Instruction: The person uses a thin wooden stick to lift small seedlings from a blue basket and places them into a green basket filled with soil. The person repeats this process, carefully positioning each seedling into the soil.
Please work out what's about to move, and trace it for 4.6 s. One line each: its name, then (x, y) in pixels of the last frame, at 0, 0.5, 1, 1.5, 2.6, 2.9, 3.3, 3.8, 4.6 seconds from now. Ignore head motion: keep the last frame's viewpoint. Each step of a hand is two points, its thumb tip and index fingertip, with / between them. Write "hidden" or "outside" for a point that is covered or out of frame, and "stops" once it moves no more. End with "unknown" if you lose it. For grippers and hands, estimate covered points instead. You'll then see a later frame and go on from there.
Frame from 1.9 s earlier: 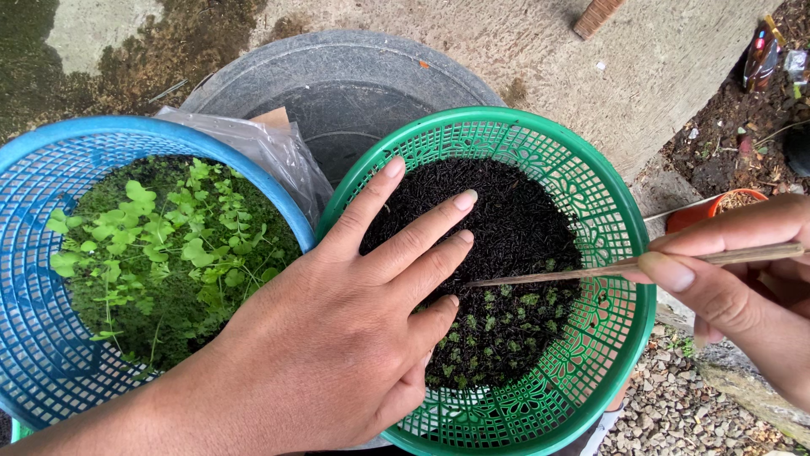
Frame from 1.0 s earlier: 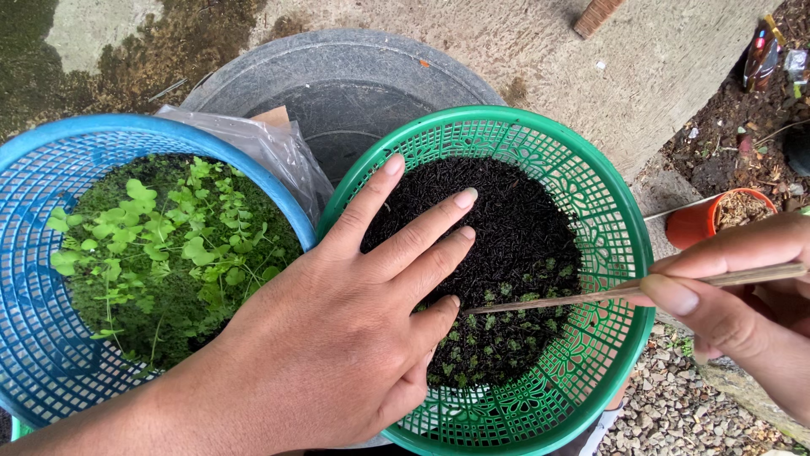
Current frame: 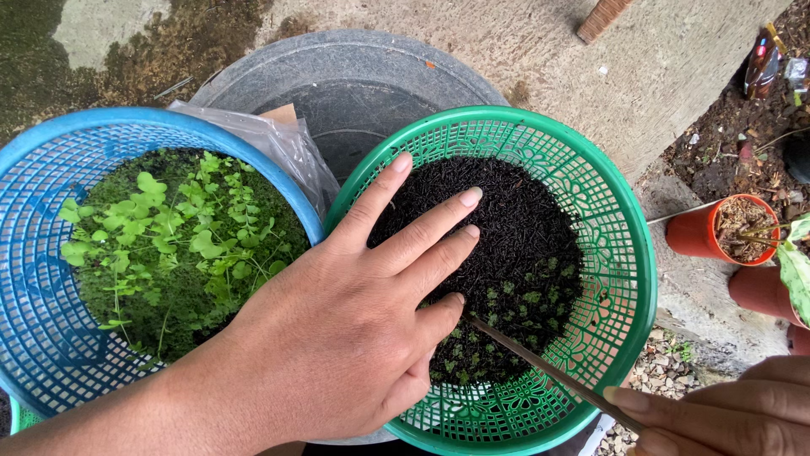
thin wooden stick: (582, 391) (581, 388) (577, 390) (606, 376) (604, 360) (603, 359) (609, 337) (611, 336) (619, 327)
left hand: (433, 366)/(430, 315) (438, 361)/(435, 313) (433, 362)/(430, 313) (439, 365)/(436, 315) (431, 364)/(430, 320) (436, 366)/(443, 315) (433, 357)/(460, 296) (430, 363)/(466, 289) (476, 291)/(489, 271)
right hand: (650, 442)/(641, 407) (642, 452)/(635, 425) (636, 452)/(625, 415) (686, 438)/(693, 411) (693, 432)/(705, 393) (690, 418)/(703, 391) (684, 389)/(693, 371) (688, 387)/(697, 366) (689, 375)/(688, 351)

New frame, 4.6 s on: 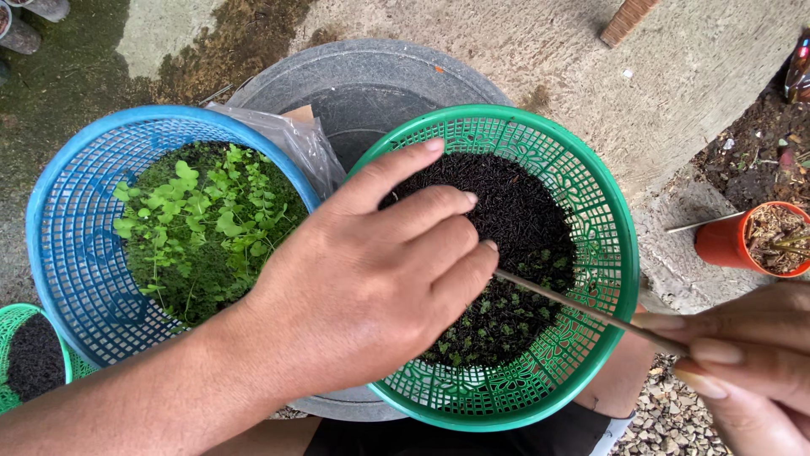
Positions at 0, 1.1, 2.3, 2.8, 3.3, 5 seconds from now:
thin wooden stick: (620, 324) (718, 273) (535, 168) (533, 184) (535, 185) (536, 258)
left hand: (465, 274)/(479, 255) (505, 286)/(479, 266) (442, 373)/(470, 294) (455, 364)/(478, 290) (458, 364)/(484, 287) (188, 360)/(210, 321)
right hand: (690, 374)/(690, 351) (807, 295)/(789, 293) (583, 165)/(601, 147) (581, 184)/(604, 169) (585, 182)/(608, 167) (615, 267)/(609, 250)

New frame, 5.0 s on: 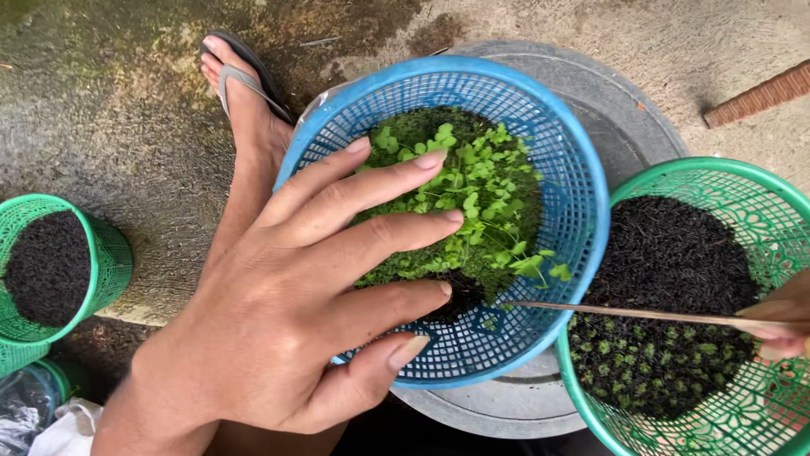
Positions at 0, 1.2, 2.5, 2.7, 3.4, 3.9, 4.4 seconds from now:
thin wooden stick: (664, 315) (594, 337) (588, 326) (588, 319) (590, 313) (586, 311) (587, 317)
left hand: (416, 341)/(435, 303) (411, 329)/(376, 302) (414, 325)/(376, 299) (418, 317)/(377, 301) (409, 325)/(367, 315) (409, 338)/(365, 315) (405, 332)/(363, 314)
right hand: (761, 349)/(764, 332) (624, 352)/(648, 331) (599, 341)/(611, 320) (589, 323)/(602, 316) (615, 323)/(622, 320) (606, 324)/(605, 314) (602, 335)/(596, 320)

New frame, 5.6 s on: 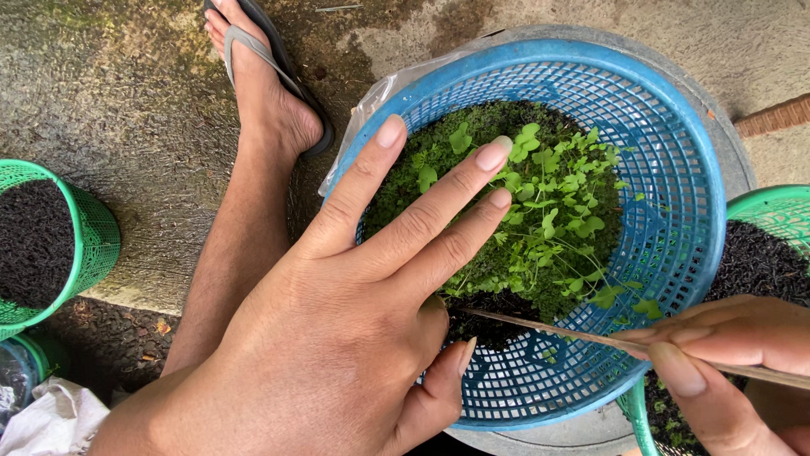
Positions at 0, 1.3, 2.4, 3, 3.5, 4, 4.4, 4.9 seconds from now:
thin wooden stick: (639, 347) (631, 351) (613, 335) (609, 329) (617, 329) (613, 329) (609, 328) (627, 327)
tiny green seedling: hidden hidden (443, 302) (443, 303) (449, 311) (446, 312) (445, 312) (458, 325)
left hand: (461, 366)/(399, 336) (456, 367)/(404, 337) (456, 372)/(405, 344) (453, 372)/(399, 344) (455, 380)/(404, 346) (453, 386)/(393, 368) (456, 386)/(396, 361) (458, 405)/(412, 372)
right hand: (658, 353)/(656, 356) (630, 372)/(634, 334) (629, 336)/(634, 316) (639, 335)/(633, 313) (653, 332)/(642, 315) (645, 332)/(640, 314) (641, 332)/(639, 315) (665, 320)/(653, 308)

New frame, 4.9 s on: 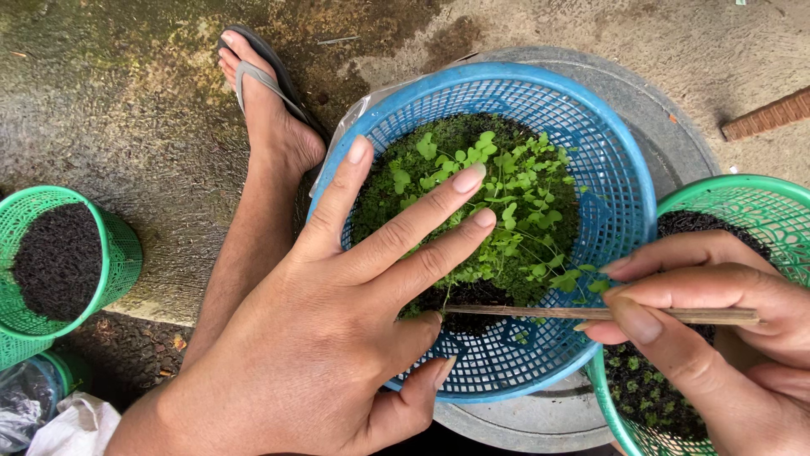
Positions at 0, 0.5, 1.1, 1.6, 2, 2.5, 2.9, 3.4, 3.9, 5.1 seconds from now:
thin wooden stick: (601, 313) (597, 320) (597, 319) (610, 317) (670, 326) (761, 329) (725, 357) (690, 374) (743, 416) (745, 416)
tiny green seedling: (442, 313) (442, 329) (437, 328) (446, 326) hidden hidden hidden hidden (665, 348) (682, 344)
left hand: (436, 378)/(397, 354) (434, 392)/(401, 367) (418, 387)/(391, 373) (415, 394)/(412, 371) (450, 442)/(478, 386) (584, 424)/(642, 361) (628, 423)/(664, 349) (636, 434)/(628, 361) (629, 427)/(602, 330) (627, 437)/(601, 322)
right hand: (635, 305)/(623, 294) (637, 319)/(624, 305) (642, 313)/(629, 301) (660, 315)/(645, 303) (751, 321)/(731, 312) outside outside (803, 376)/(790, 365) (802, 426)/(785, 431) (790, 422)/(787, 425)

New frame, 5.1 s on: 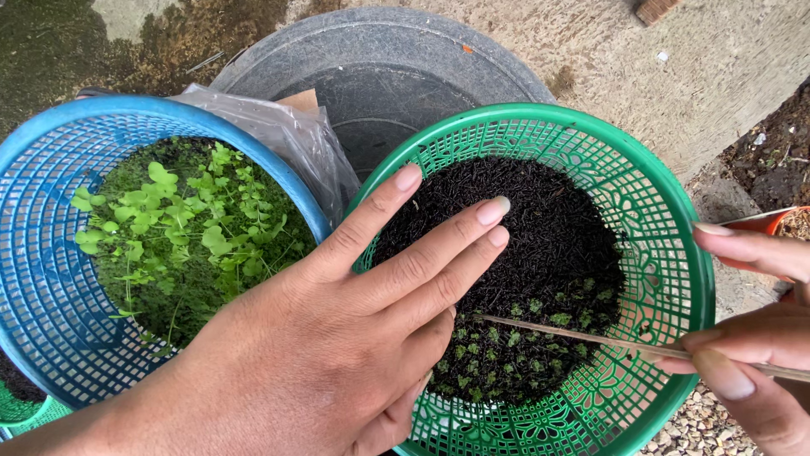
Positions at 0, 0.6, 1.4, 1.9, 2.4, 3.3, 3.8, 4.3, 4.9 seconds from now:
thin wooden stick: (648, 347) (645, 351) (649, 349) (649, 348) (655, 346) (517, 399) (393, 283) (454, 258) (425, 274)
left hand: (431, 427)/(413, 305) (430, 424)/(427, 300) (438, 410)/(428, 312) (440, 406)/(425, 312) (433, 408)/(425, 315) (302, 370)/(301, 320) (297, 314)/(287, 285) (317, 299)/(311, 278) (316, 307)/(303, 286)
right hand: (690, 343)/(691, 347) (696, 348)/(705, 353) (703, 347)/(707, 351) (711, 356)/(706, 356) (732, 355)/(717, 350) (549, 436)/(557, 412) (458, 328)/(481, 270) (633, 334)/(653, 279) (699, 356)/(707, 317)

